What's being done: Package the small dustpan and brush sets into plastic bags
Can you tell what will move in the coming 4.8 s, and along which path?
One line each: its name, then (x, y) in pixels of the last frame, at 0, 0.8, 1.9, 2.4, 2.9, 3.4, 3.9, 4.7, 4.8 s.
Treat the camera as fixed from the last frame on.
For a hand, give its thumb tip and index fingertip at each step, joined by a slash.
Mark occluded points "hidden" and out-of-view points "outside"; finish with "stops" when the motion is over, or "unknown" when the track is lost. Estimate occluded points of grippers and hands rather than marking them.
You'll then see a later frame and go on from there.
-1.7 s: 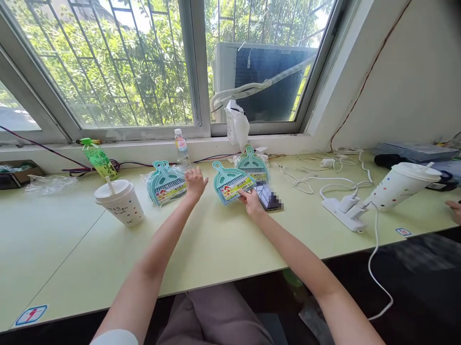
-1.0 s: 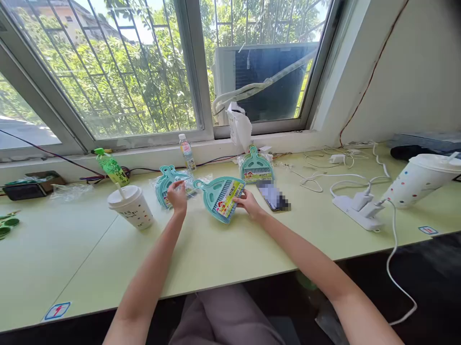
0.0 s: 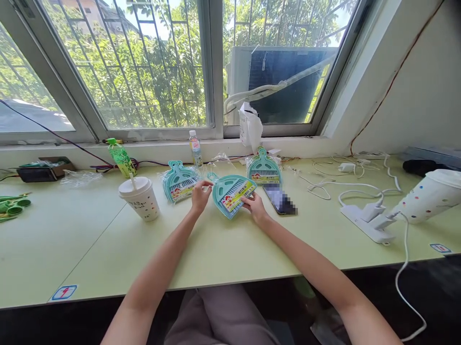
teal dustpan and brush set: (232, 195) (231, 189) (239, 184) (230, 193) (237, 188) (235, 193) (234, 191) (239, 185) (237, 186)
clear plastic bag: (220, 170) (221, 171) (227, 171) (204, 168) (198, 171) (195, 173) (213, 180) (228, 170) (226, 171)
left hand: (211, 187)/(213, 186) (215, 184)/(217, 183) (225, 186)/(227, 182) (201, 177)/(198, 176) (196, 178)/(194, 176) (194, 178)/(193, 177) (212, 185)/(215, 186) (217, 182)/(227, 184) (215, 180)/(221, 181)
right hand: (240, 196)/(244, 192) (241, 194)/(244, 191) (247, 192)/(252, 186) (241, 195)/(244, 191) (246, 193)/(249, 188) (245, 196)/(248, 192) (244, 195)/(246, 191) (248, 191)/(250, 187) (247, 191)/(249, 188)

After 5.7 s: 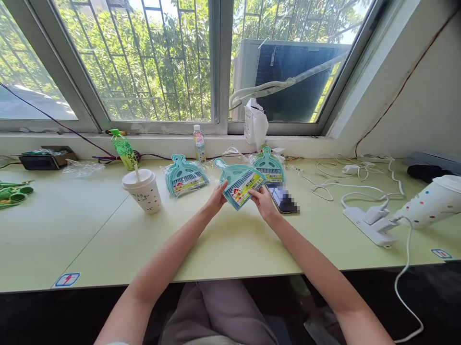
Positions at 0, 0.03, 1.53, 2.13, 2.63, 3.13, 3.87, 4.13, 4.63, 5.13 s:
clear plastic bag: (233, 172) (233, 172) (240, 174) (239, 176) (241, 177) (242, 179) (240, 176) (241, 177) (239, 177) (238, 180)
left hand: (229, 181)/(234, 182) (231, 183)/(234, 183) (235, 186)/(240, 188) (234, 184)/(233, 177) (243, 193)/(236, 180) (239, 196)/(237, 180) (234, 187)/(231, 187) stops
right hand: (249, 191)/(251, 186) (249, 191)/(251, 186) (252, 188)/(256, 185) (250, 189)/(253, 186) (253, 187)/(256, 184) (257, 184)/(259, 184) (251, 191)/(252, 185) (249, 190)/(251, 185) (252, 188)/(251, 188) (247, 190)/(254, 193)

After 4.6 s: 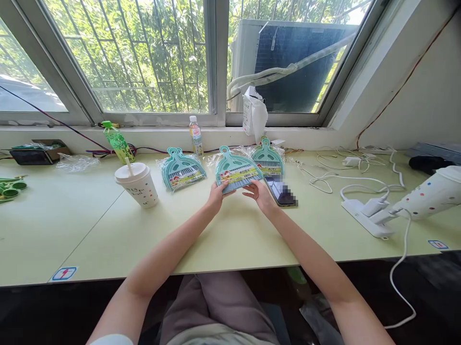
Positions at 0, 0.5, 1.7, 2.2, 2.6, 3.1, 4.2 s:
teal dustpan and brush set: (237, 172) (237, 175) (236, 172) (235, 174) (235, 175) (230, 181) (233, 183)
clear plastic bag: (236, 171) (236, 173) (235, 171) (234, 173) (235, 174) (228, 180) (233, 182)
right hand: (249, 181)/(248, 181) (244, 183)/(251, 186) (251, 179)/(259, 173) (253, 179)/(255, 178) (257, 179)/(255, 182) (242, 186)/(237, 179) (238, 195)/(234, 186)

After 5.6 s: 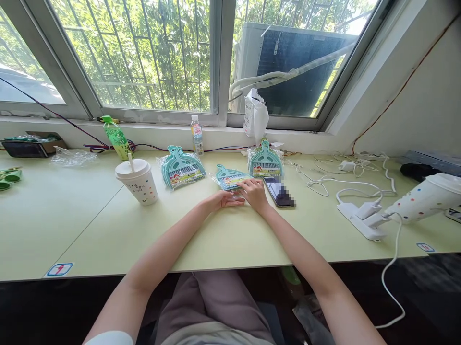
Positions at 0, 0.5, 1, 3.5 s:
left hand: (235, 195)/(240, 193) (233, 188)/(235, 192) (226, 187)/(226, 191) (227, 191)/(224, 177)
right hand: (241, 188)/(236, 185) (243, 190)/(237, 182) (239, 191)/(236, 187) (247, 184)/(252, 172)

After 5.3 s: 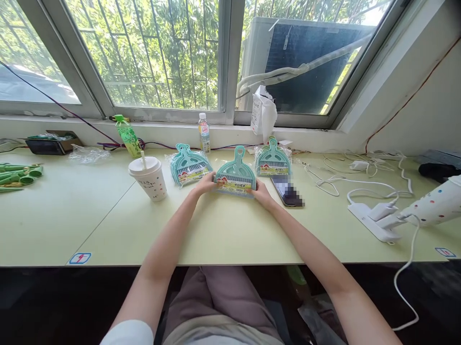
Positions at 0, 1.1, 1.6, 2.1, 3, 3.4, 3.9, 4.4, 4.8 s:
teal dustpan and brush set: (236, 176) (187, 167) (187, 167) (190, 171) stops
clear plastic bag: (236, 177) (187, 167) (187, 167) (190, 173) stops
teal dustpan: (273, 159) (269, 157) (272, 158) (239, 173) (240, 172) (238, 178) (240, 185) (260, 165) (230, 178)
small teal brush: (273, 157) (269, 155) (271, 156) (239, 171) (239, 170) (237, 177) (239, 184) (259, 164) (229, 178)
yellow label card: (274, 170) (266, 167) (272, 167) (240, 182) (246, 176) (245, 179) (249, 184) (265, 169) (251, 181)
clear plastic bag: (274, 160) (268, 156) (272, 156) (242, 171) (241, 168) (237, 172) (228, 178) (192, 154) (197, 165)
left hand: (221, 184)/(220, 178) (203, 175)/(203, 180) (205, 177)/(206, 181) (214, 165)/(223, 172) (225, 179)/(228, 177) (215, 169)/(219, 174) (221, 173)/(221, 174) (213, 164)/(219, 166) (220, 170)/(220, 172)
right hand: (244, 190)/(245, 180) (273, 158)/(275, 153) (286, 157)/(290, 159) (260, 170)/(257, 170) (252, 172)/(251, 173) (246, 178)/(250, 175) (251, 183)/(249, 176) (264, 171)/(267, 168) (247, 184)/(249, 183)

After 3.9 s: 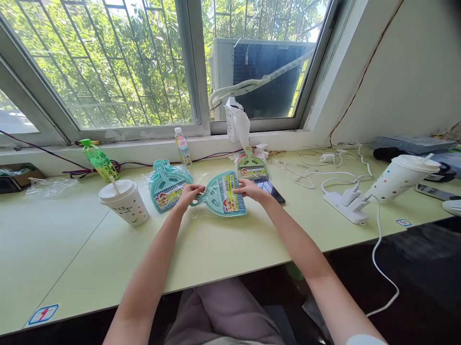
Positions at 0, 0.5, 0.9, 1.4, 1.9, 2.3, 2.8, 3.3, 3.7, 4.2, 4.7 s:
teal dustpan: (222, 195) (239, 172) (212, 189) (221, 194) (215, 194) (208, 207) (214, 206) (226, 210) (224, 210) (226, 208) (217, 193)
small teal brush: (220, 195) (237, 171) (211, 189) (220, 193) (240, 188) (244, 202) (233, 195) (225, 206) (223, 207) (226, 205) (216, 192)
yellow label card: (230, 193) (244, 175) (231, 190) (285, 179) stops
clear plastic bag: (204, 192) (164, 174) (168, 186) stops
left hand: (203, 186)/(204, 186) (193, 178)/(200, 178) (202, 182)/(203, 184) (210, 183)/(213, 189) (204, 184)/(208, 191) (203, 192)/(199, 197) (209, 191)/(207, 196) (220, 197)/(217, 198) (226, 192)/(222, 196) (223, 197)/(223, 195) (212, 192)/(208, 187)
right hand: (234, 191)/(231, 184) (244, 177)/(247, 173) (230, 192)/(232, 191) (243, 175)/(239, 175) (233, 174)/(230, 182) (240, 194)/(245, 196) (232, 181)/(236, 186) (228, 187)/(228, 186) (220, 193)/(222, 191) (225, 185)/(225, 188) (283, 184)/(285, 183)

